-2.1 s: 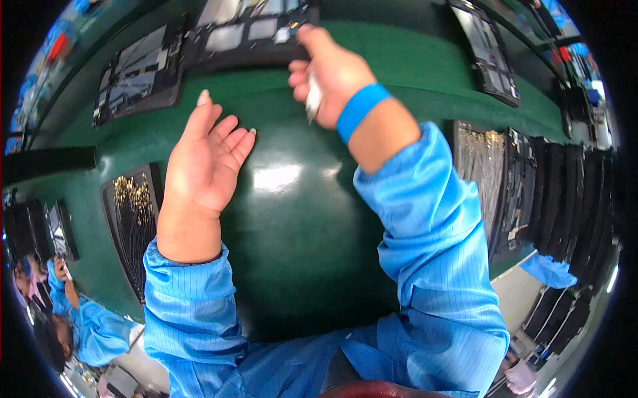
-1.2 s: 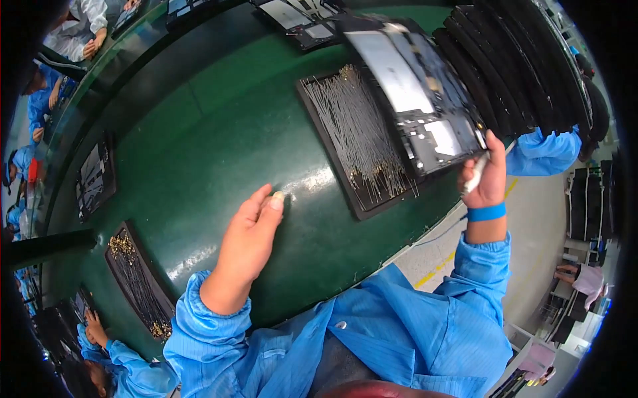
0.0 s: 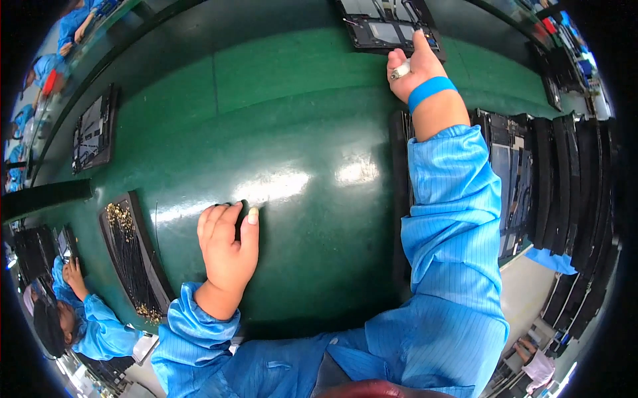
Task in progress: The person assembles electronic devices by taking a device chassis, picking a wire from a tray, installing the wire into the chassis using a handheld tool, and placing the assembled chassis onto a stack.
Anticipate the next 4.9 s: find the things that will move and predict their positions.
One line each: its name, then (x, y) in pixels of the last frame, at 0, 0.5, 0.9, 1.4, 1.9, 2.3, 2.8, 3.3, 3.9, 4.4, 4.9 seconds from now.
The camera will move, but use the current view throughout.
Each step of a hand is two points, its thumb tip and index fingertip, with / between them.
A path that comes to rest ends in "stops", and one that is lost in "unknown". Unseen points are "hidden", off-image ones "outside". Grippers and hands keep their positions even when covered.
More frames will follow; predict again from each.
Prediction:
tablet chassis on foam pad: (387, 20) (380, 10) (266, 150) (302, 236) (301, 195) stops
white tape-wrapped hand tool: (401, 71) (397, 75) (289, 306) hidden hidden hidden hidden (322, 281) (295, 270) (291, 258) (289, 252)
black wire with gold ends: hidden hidden hidden hidden hidden (169, 252) (259, 292) (217, 288) (216, 284) (232, 279) (236, 272)
left hand: (251, 218)/(239, 207) (259, 208)/(250, 203) (204, 192)/(221, 176) (207, 212)/(196, 193) (126, 238)/(124, 237) (167, 268)/(159, 260) (250, 298)/(252, 293) (271, 272)/(271, 267) (273, 269)/(271, 263) (271, 292)/(258, 285) (239, 286)/(239, 272)
right hand: (418, 34)/(405, 45) (408, 33)/(389, 49) (272, 243)/(254, 255) (255, 329)/(258, 313) (291, 306)/(292, 291) (288, 278)/(288, 269) (265, 305)/(265, 295) (300, 250)/(295, 238) (301, 266)/(305, 235) (280, 243)/(282, 225) (287, 225)/(277, 199)

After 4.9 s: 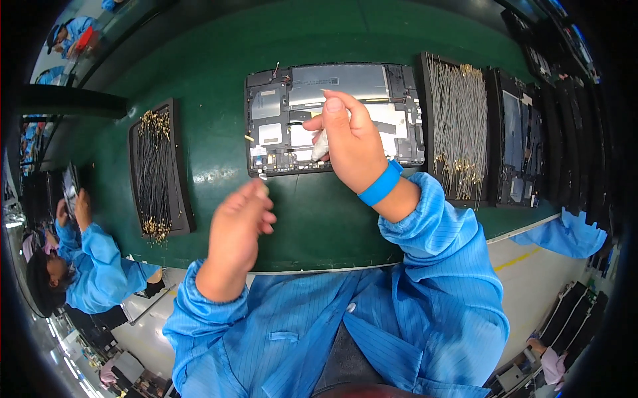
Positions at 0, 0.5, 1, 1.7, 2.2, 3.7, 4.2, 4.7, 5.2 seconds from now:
tablet chassis on foam pad: (518, 139) (518, 139) (518, 139) (518, 139) (518, 139) (518, 139) (518, 139) (514, 144) (526, 123)
tablet chassis on foam pad: (334, 119) (334, 119) (334, 119) (334, 119) (334, 119) (334, 119) (301, 96) (205, 24) (184, 31)
white tape-wrapped hand tool: (323, 142) hidden hidden (492, 208) hidden (433, 172) (393, 157) (506, 246) (522, 209)
gray wire with gold ends: hidden hidden hidden (474, 153) (332, 201) (321, 131) hidden hidden hidden
left hand: (261, 191)/(263, 183) (281, 185)/(285, 182) (276, 177)/(288, 184) (318, 215)/(316, 189) (347, 233)/(364, 221) (253, 125)/(238, 111) (199, 114)/(223, 114) (208, 30)/(227, 40) (309, 101)/(312, 104)
right hand: (329, 103)/(318, 97) (280, 152)/(288, 142) (496, 170)/(499, 165) (481, 193)/(481, 192) (384, 228)/(378, 235) (430, 118)/(428, 117) (365, 88)/(359, 122) (534, 202)/(520, 210) (555, 173)/(539, 179)

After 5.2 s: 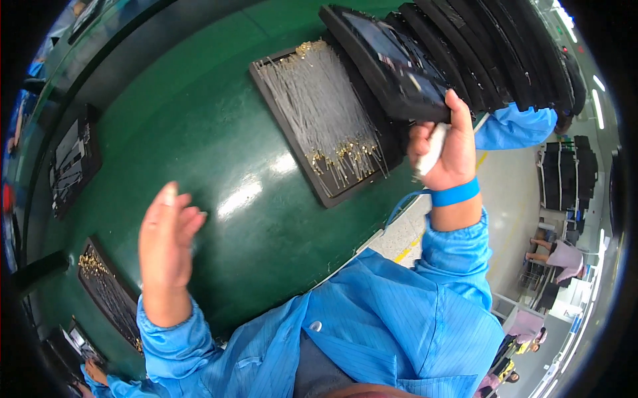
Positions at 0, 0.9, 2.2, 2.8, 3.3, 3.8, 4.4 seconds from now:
tablet chassis on foam pad: (391, 62) (218, 194) stops
white tape-wrapped hand tool: (432, 151) hidden hidden (228, 245) (223, 243) (217, 246) hidden
black wire with gold ends: hidden hidden (195, 276) (177, 302) (176, 301) (174, 301) (187, 288)
left hand: (167, 195)/(177, 188) (102, 273)/(99, 277) (188, 287)/(178, 278) (214, 268)/(209, 259) (215, 267)/(209, 260) (214, 267)/(208, 261) (212, 286)/(202, 285)
right hand: (450, 92)/(434, 110) (232, 297)/(229, 278) (206, 276)/(210, 268) (225, 214)/(215, 185) (223, 219)/(216, 197) (218, 228)/(209, 205) (192, 229)/(192, 216)

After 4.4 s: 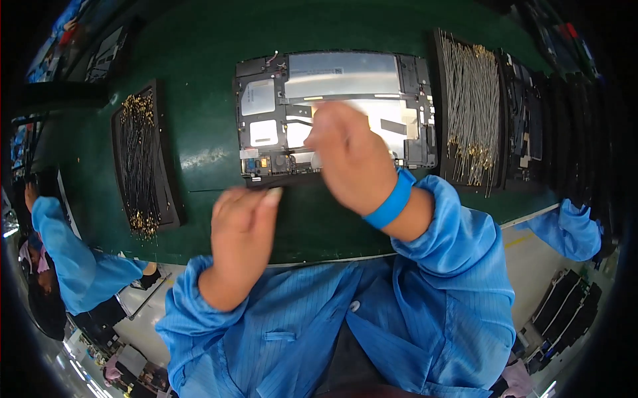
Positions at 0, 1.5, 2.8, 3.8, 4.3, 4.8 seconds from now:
tablet chassis on foam pad: (336, 114) (336, 114) (336, 114) (336, 114) (329, 126) (221, 29)
white tape-wrapped hand tool: hidden hidden (418, 221) (396, 165) (453, 177) (488, 204)
gray wire with gold ends: hidden (481, 121) (301, 106) (302, 103) (275, 82) hidden
left hand: (276, 200)/(264, 193) (260, 190)/(280, 194) (355, 181)/(366, 166) (341, 176)/(351, 161) (216, 134)/(225, 138) (183, 55)/(205, 51)
right hand: (316, 125)/(315, 114) (491, 120)/(489, 118) (414, 172)/(403, 169) (386, 144)/(383, 139) (419, 107)/(413, 132) (334, 53)/(334, 66)

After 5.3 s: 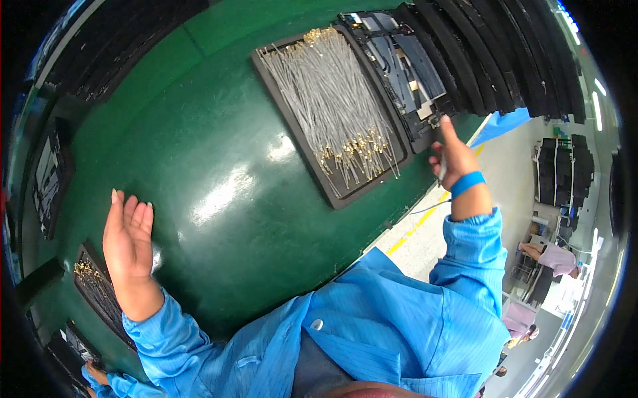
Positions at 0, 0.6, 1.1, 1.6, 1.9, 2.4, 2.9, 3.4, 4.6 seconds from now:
tablet chassis on foam pad: (399, 72) (401, 66) (420, 63) (204, 222) (199, 229) stops
white tape-wrapped hand tool: (442, 169) (436, 147) (444, 166) (360, 209) (291, 239) (242, 268) (290, 303) (221, 278) (206, 272)
black wire with gold ends: hidden hidden hidden hidden hidden (179, 284) (229, 299) (213, 277) (205, 306)
left hand: (113, 197)/(125, 192) (148, 216)/(155, 211) (147, 222)/(154, 217) (151, 265)/(151, 251) (110, 292)/(104, 295) (164, 300)/(154, 292) (224, 307)/(210, 295) (216, 286)/(207, 277) (216, 315)/(212, 313)
right hand: (447, 118)/(439, 132) (440, 102)/(426, 120) (481, 112)/(461, 99) (275, 186)/(285, 155) (265, 249)/(258, 207) (219, 281)/(216, 258) (233, 298)/(237, 293) (210, 258)/(205, 231) (183, 266)/(195, 255)

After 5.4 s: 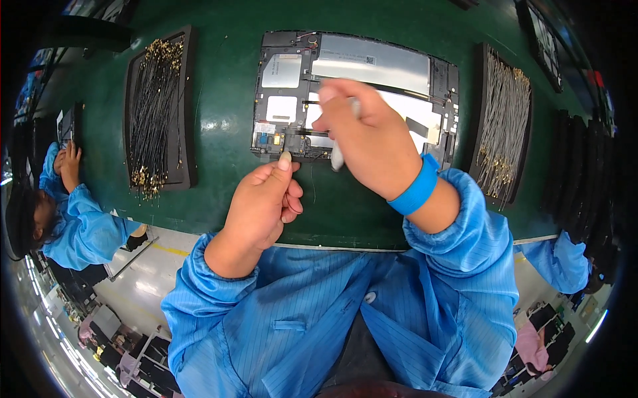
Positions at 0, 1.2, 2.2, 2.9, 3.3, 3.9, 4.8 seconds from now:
tablet chassis on foam pad: (356, 99) (372, 98) (363, 103) (363, 103) (363, 103) (361, 105) (428, 39)
tablet chassis on foam pad: (543, 48) (543, 48) (543, 48) (543, 48) (543, 48) (543, 48) outside
white tape-wrapped hand tool: (340, 149) hidden (421, 233) (429, 168) (428, 164) (443, 222) (515, 143)
gray wire with gold ends: hidden hidden (376, 233) (290, 172) (288, 169) (328, 109) (387, 42)
left hand: (283, 158)/(299, 171) (267, 143)/(285, 162) (358, 236)/(375, 220) (359, 175)/(374, 158) (360, 174)/(375, 156) (260, 112)/(248, 95) outside
right hand: (338, 89)/(332, 85) (324, 138)/(320, 128) (396, 246)/(390, 244) (449, 168)/(452, 148) (446, 162)/(449, 145) (444, 159)/(439, 157) (516, 90)/(498, 101)

